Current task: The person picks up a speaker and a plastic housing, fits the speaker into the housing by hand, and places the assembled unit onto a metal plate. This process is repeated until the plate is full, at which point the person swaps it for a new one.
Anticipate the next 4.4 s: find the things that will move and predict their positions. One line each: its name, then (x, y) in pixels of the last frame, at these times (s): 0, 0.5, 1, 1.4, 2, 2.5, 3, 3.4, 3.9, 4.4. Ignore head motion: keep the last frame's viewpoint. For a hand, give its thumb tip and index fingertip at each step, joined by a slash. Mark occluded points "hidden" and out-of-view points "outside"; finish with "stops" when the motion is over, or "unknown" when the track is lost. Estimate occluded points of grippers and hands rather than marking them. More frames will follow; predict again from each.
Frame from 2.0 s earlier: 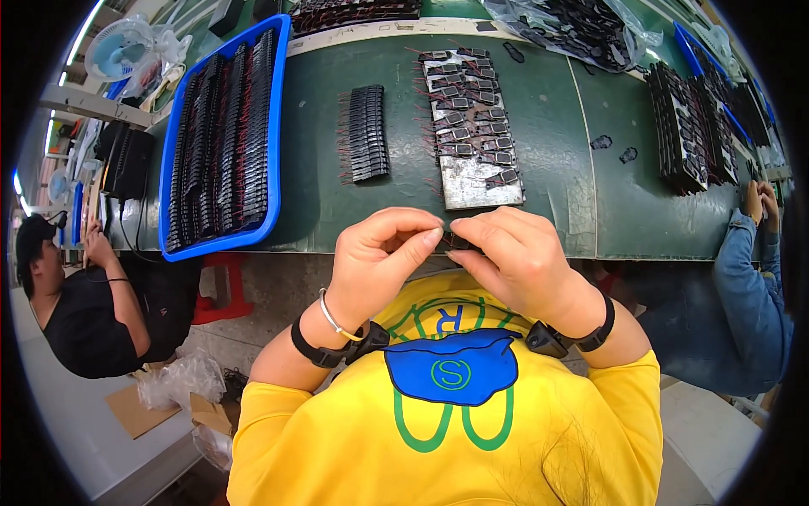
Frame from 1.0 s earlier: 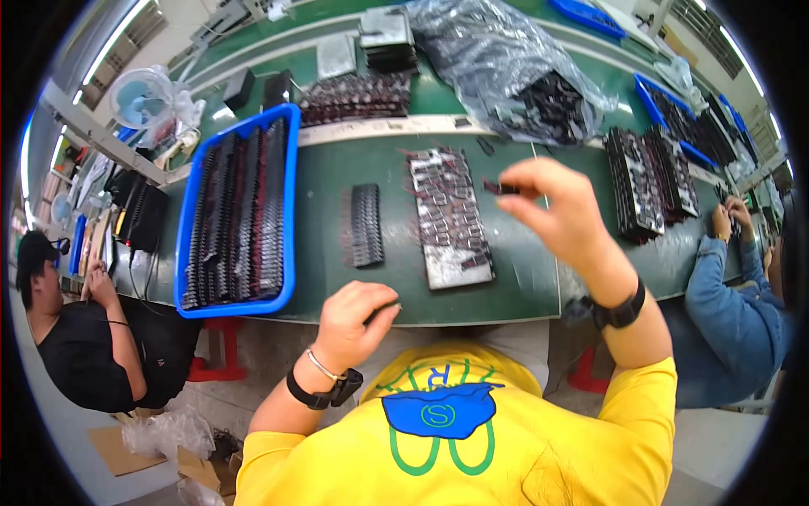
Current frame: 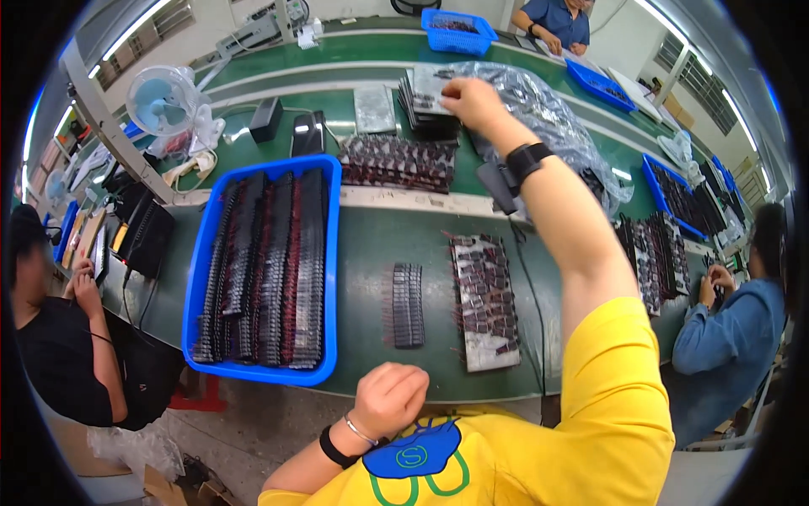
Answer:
small black speaker with red wires: (506, 348) (506, 348) (507, 347) (499, 389) (502, 393) (508, 397) (507, 397) (510, 389) (503, 387) (501, 387)
left hand: (420, 386)/(422, 384) (432, 379)/(437, 377) (436, 384)/(440, 382) (484, 394)/(486, 381) (492, 398)/(496, 389) (498, 403)/(507, 394) (502, 392)/(503, 387) (501, 387)/(507, 385) (492, 382)/(498, 381) (490, 382)/(494, 384)
right hand: (435, 113)/(438, 102) (529, 356)/(527, 341) (519, 353)/(518, 340) (505, 396)/(512, 383) (512, 402)/(514, 388) (515, 403)/(520, 394) (520, 400)/(524, 395) (527, 395)/(530, 391) (517, 394)/(523, 389) (515, 395)/(521, 388)

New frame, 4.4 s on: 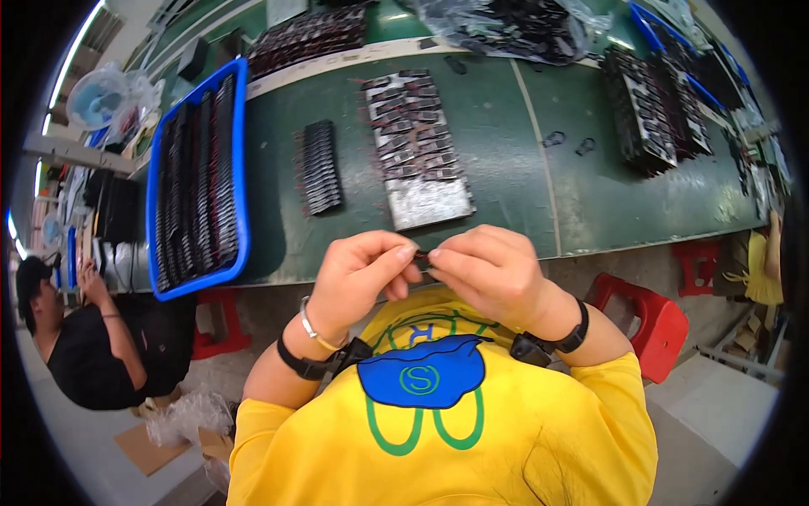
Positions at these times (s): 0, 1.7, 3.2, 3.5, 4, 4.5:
small black speaker with red wires: (423, 257) (413, 272) (416, 283) (420, 282) (426, 291) (430, 296)
black plastic housing: (554, 139) (539, 140) (421, 279) (425, 280) (430, 291) (433, 295)
left hand: (402, 249)/(413, 253) (380, 258)/(392, 260) (400, 290)/(404, 283) (402, 295)/(400, 284) (415, 301)/(412, 289) (422, 313)/(416, 292)
right hand: (443, 268)/(439, 255) (539, 150)/(535, 134) (429, 287)/(420, 272) (428, 289)/(425, 265) (433, 299)/(432, 286) (439, 305)/(440, 295)

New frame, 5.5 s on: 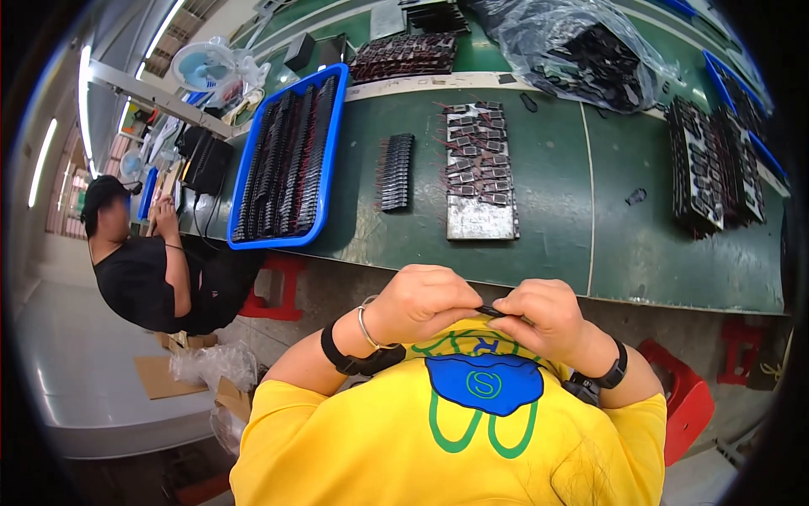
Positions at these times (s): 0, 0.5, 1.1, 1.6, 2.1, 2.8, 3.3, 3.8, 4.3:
small black speaker with red wires: (489, 311) (395, 214) (401, 206) stops
small black speaker with red wires: (496, 199) (496, 199) (496, 199) (492, 194) (469, 248) (475, 234) (476, 246) (474, 253) (476, 254)
black plastic housing: (490, 311) (396, 214) (403, 206) stops
left hand: (468, 307)/(473, 298) (380, 219)/(376, 212) (375, 205)/(367, 189) (369, 224)/(362, 213) (412, 246)/(417, 233) (458, 228)/(459, 216) (463, 245)/(466, 234) (453, 247)/(461, 235) (459, 240)/(466, 240)
right hand: (495, 318)/(505, 307) (503, 262)/(507, 257) (530, 228)/(529, 223) (494, 206)/(500, 187) (469, 257)/(475, 240) (479, 243)/(480, 219) (478, 250)/(475, 227) (479, 262)/(478, 247) (486, 266)/(480, 246)

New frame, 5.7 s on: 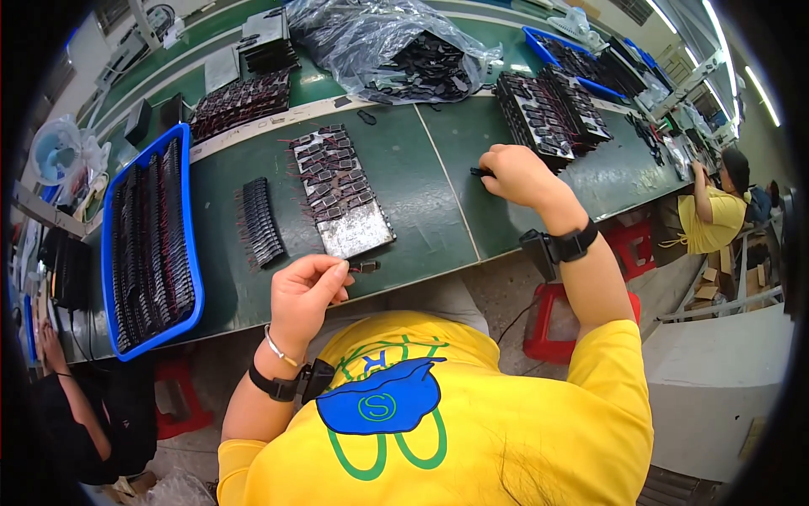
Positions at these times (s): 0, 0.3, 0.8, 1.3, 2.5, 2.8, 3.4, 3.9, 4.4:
small black speaker with red wires: (365, 267) (364, 276) (363, 278) (347, 263) (350, 265) (350, 268) (348, 264) (348, 267) (337, 288)
black plastic housing: (480, 172) (478, 168) (468, 166) (464, 163) (359, 269) (357, 274) (355, 271) (355, 276) (348, 294)
left hand: (341, 267)/(345, 264) (341, 275)/(346, 274) (340, 277)/(345, 276) (321, 260)/(328, 260) (331, 265)/(342, 263) (334, 273)/(341, 270) (337, 280)/(330, 267) (342, 279)/(335, 263) (327, 298)/(323, 281)
right hand: (488, 177)/(491, 173) (485, 178)/(484, 173) (475, 174)/(467, 162) (463, 173)/(463, 161) (371, 270)/(362, 249) (371, 272)/(360, 253) (365, 271)/(358, 243) (357, 270)/(356, 252) (349, 294)/(344, 282)

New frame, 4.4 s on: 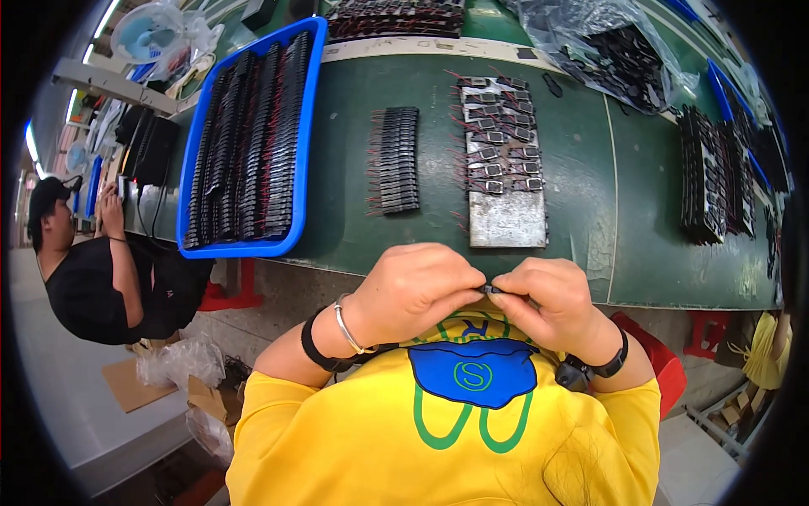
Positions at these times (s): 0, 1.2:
small black speaker with red wires: (488, 290) (403, 189)
black plastic housing: (489, 290) (406, 189)
left hand: (471, 294)/(477, 278) (392, 198)/(388, 190)
right hand: (496, 299)/(499, 287) (514, 197)/(516, 180)

